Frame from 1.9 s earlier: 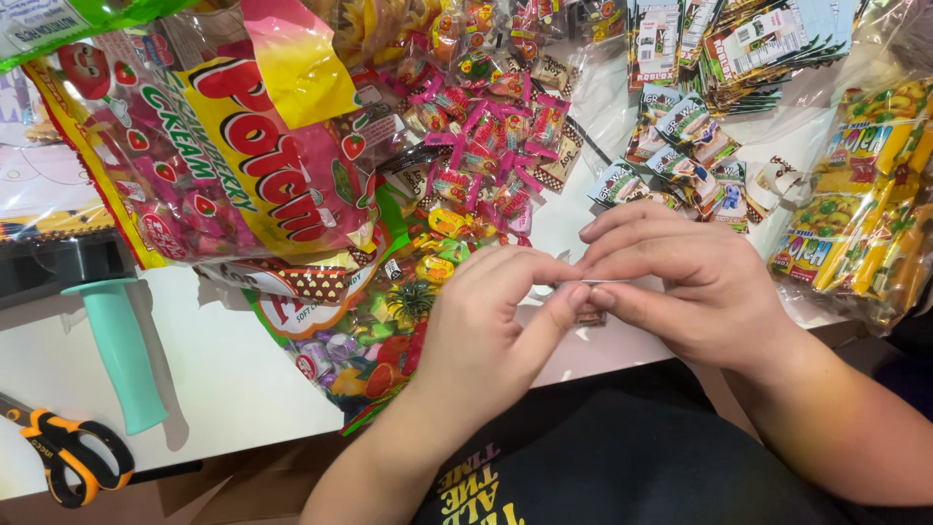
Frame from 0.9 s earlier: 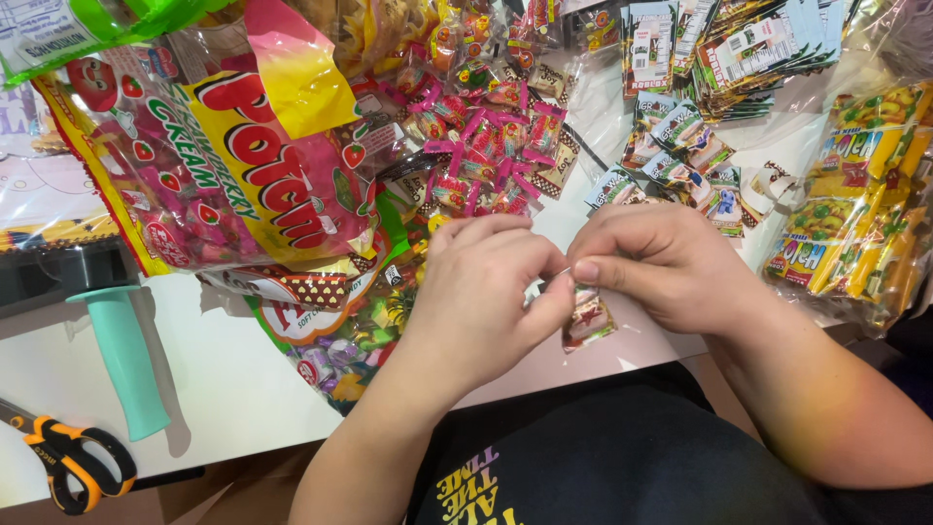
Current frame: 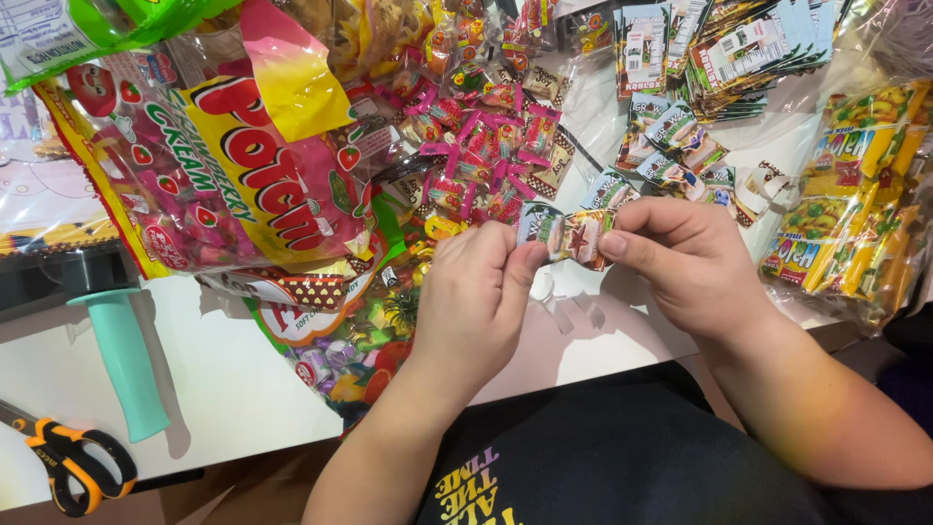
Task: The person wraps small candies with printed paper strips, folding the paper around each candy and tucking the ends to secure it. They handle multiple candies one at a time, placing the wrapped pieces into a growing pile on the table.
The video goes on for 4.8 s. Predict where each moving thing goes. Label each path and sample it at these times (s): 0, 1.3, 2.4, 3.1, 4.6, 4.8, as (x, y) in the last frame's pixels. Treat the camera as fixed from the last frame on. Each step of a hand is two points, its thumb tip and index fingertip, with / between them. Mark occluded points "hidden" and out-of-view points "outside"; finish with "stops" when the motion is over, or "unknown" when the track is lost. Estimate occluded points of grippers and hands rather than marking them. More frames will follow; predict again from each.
printed paper candy packet: (567, 235) (555, 241) (578, 255) (682, 139) hidden hidden
printed paper sleeve with brown figure: (643, 54) (643, 54) (643, 54) (643, 54) (602, 63) (562, 160)
left hand: (538, 247)/(518, 272) (522, 253)/(509, 279) (546, 273)/(528, 285) (473, 272)/(471, 277) (498, 282)/(490, 255) (523, 263)/(503, 223)
right hand: (599, 231)/(601, 245) (589, 254)/(596, 284) (580, 277)/(592, 226) (678, 175)/(712, 113) (606, 56)/(613, 55) (583, 155)/(573, 149)

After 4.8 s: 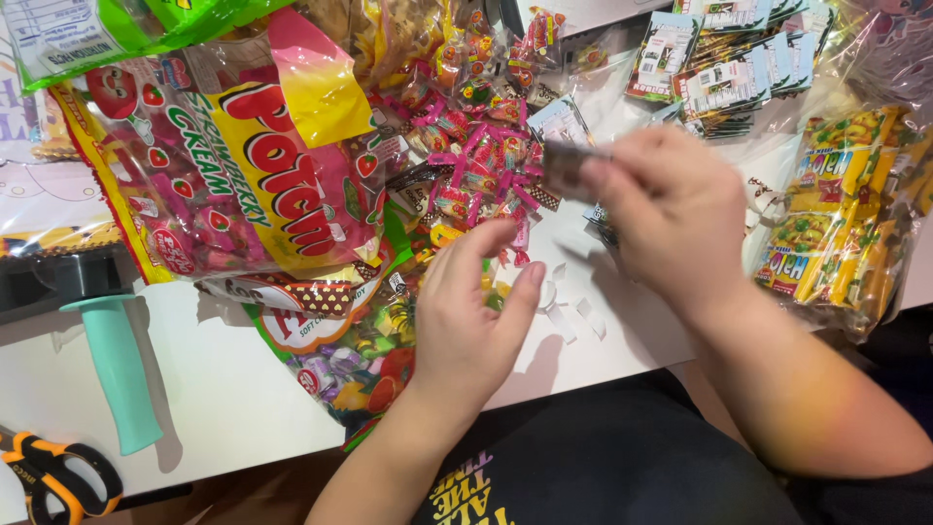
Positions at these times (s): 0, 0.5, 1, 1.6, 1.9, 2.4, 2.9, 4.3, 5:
printed paper sleeve with brown figure: (571, 169) (546, 257) (547, 278) (571, 306) (566, 308) (506, 301) (468, 285) (504, 274) (556, 297)
small pink wrapped candy: hidden hidden hidden hidden hidden hidden hidden (579, 278) (571, 302)
left hand: (535, 267)/(514, 229) (544, 272)/(525, 219) (557, 295)/(532, 244) (550, 289)/(558, 273) (545, 293)/(550, 280) (503, 315)/(487, 285) (470, 301)/(447, 267) (491, 280)/(486, 252) (535, 295)/(542, 276)
right hand: (592, 164)/(581, 159) (549, 297)/(554, 251) (593, 317)/(588, 269) (566, 324)/(591, 318) (555, 318)/(589, 315) (584, 310)/(572, 277) (502, 253)/(545, 241) (614, 295)/(618, 285) (580, 309)/(591, 275)

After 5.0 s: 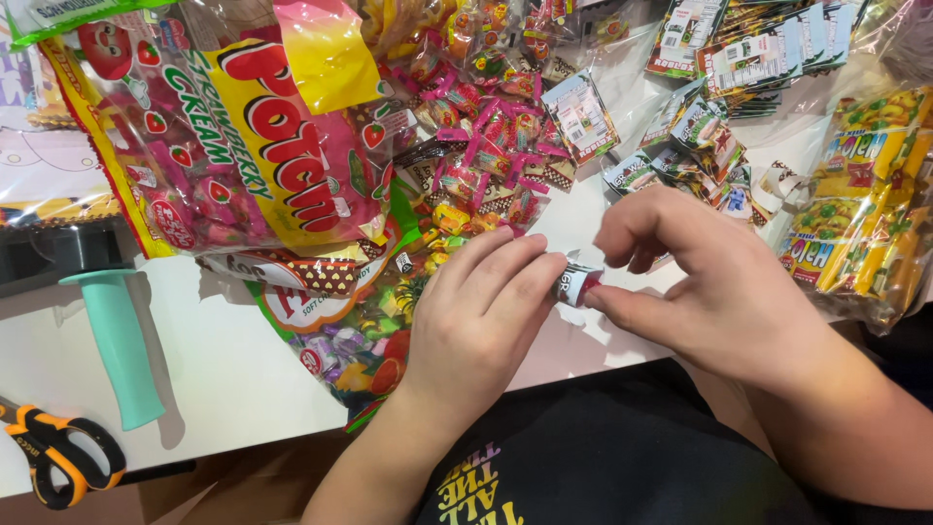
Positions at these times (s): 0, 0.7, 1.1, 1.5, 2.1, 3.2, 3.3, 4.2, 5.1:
printed paper sleeve with brown figure: (571, 281) (587, 287) (582, 282) (593, 302) (577, 330) (581, 278) (582, 280) (592, 272) (601, 281)
small pink wrapped candy: (588, 287) (601, 284) (597, 274) (598, 289) (591, 334) hidden hidden hidden hidden
left hand: (550, 279)/(558, 259) (587, 299)/(572, 265) (587, 302)/(568, 266) (597, 331)/(599, 277) (550, 296)/(578, 303) (587, 294)/(573, 254) (588, 294)/(574, 265) (591, 289)/(592, 274) (601, 295)/(602, 266)
right hand: (595, 295)/(609, 260) (606, 300)/(600, 261) (613, 311)/(599, 288) (634, 327)/(600, 302) (634, 376)/(610, 326) (609, 297)/(582, 273) (613, 284)/(593, 273) (605, 269)/(615, 279) (617, 266)/(622, 278)

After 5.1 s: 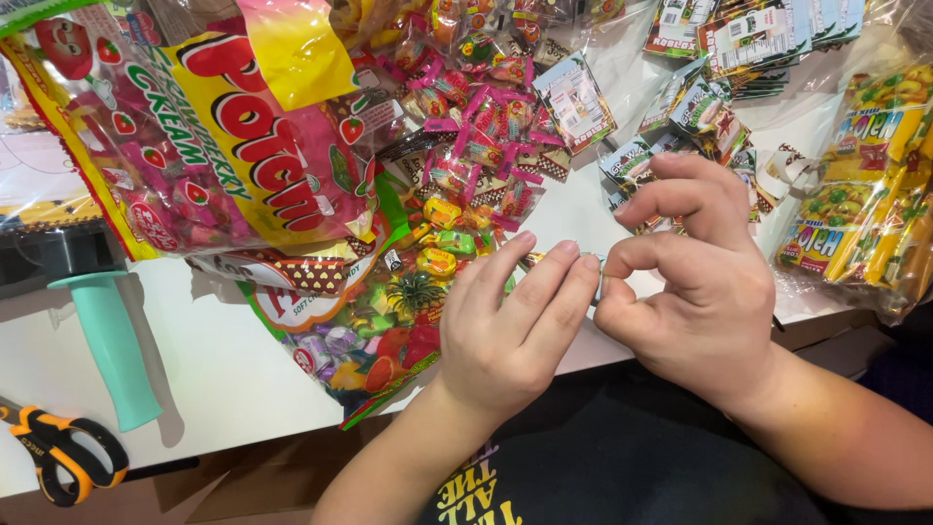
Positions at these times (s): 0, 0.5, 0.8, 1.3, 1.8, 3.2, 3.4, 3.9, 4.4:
printed paper sleeve with brown figure: (592, 277) (590, 270) (592, 272) (582, 270) (591, 287) (548, 314) (563, 334) (573, 301) (597, 297)
left hand: (591, 292)/(592, 262) (582, 284)/(589, 260) (589, 288)/(596, 261) (574, 288)/(585, 259) (581, 296)/(593, 267) (523, 328)/(586, 269) (543, 343)/(610, 293) (558, 312)/(605, 274) (576, 296)/(608, 265)
right hand: (609, 261)/(614, 274) (602, 271)/(604, 261) (612, 262)/(612, 272) (599, 278)/(598, 263) (604, 267)/(606, 277) (604, 355)/(591, 315) (587, 372)/(578, 330) (584, 330)/(590, 314) (596, 329)/(601, 304)

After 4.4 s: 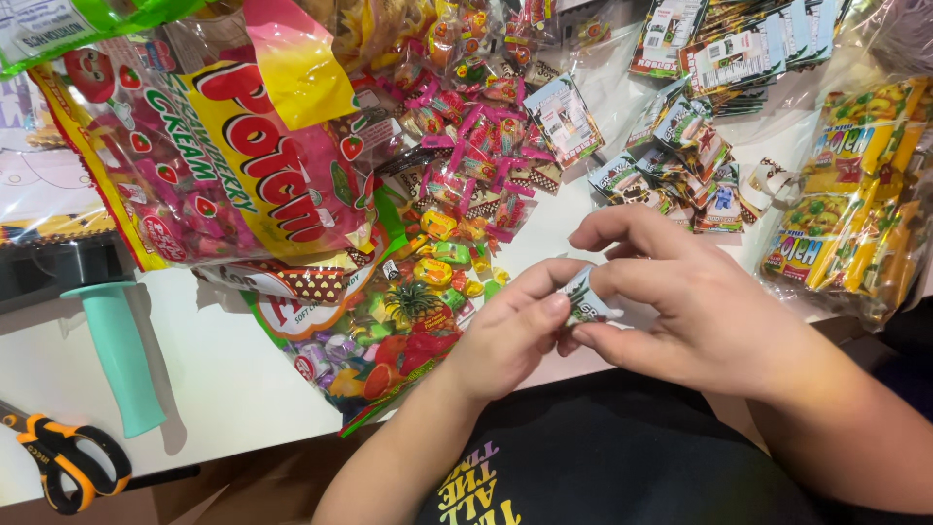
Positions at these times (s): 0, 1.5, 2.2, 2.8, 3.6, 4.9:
printed paper sleeve with brown figure: (585, 302) (588, 308) (594, 323) (584, 322) (588, 300) (571, 315)
left hand: (565, 301)/(596, 271) (559, 309)/(606, 265) (563, 341)/(616, 340) (553, 338)/(603, 320) (578, 328)/(571, 246) (569, 288)/(542, 299)
right hand: (584, 332)/(588, 309) (598, 352)/(598, 319) (617, 338)/(637, 220) (603, 334)/(632, 228) (605, 309)/(648, 200) (579, 290)/(579, 293)

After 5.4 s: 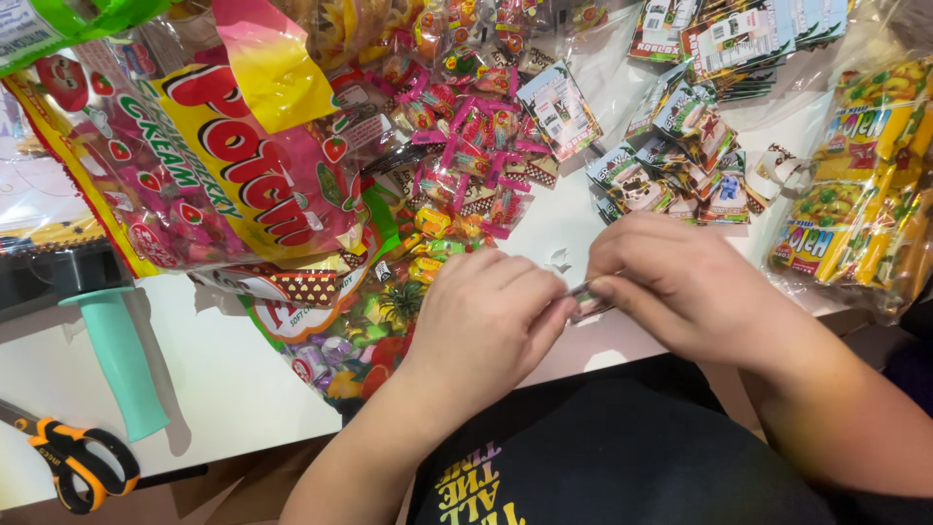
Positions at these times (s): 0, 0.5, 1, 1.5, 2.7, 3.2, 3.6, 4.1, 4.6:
printed paper sleeve with brown figure: (586, 300) (572, 309) (544, 258) (542, 268) (557, 221) (581, 226) (577, 214) (577, 209) (563, 245)
left hand: (571, 299)/(548, 304) (571, 301)/(536, 315) (514, 254)/(513, 259) (554, 285)/(529, 239) (555, 209)/(560, 200) (546, 205)/(558, 209) (547, 217)/(548, 218) (541, 219)/(540, 217) (532, 198)/(533, 211)
right hand: (593, 283)/(596, 284) (569, 293)/(570, 293) (542, 289)/(565, 233) (544, 286)/(556, 238) (548, 247)/(586, 187) (558, 242)/(592, 200) (567, 222)/(588, 190) (611, 212)/(645, 165) (590, 255)/(617, 204)

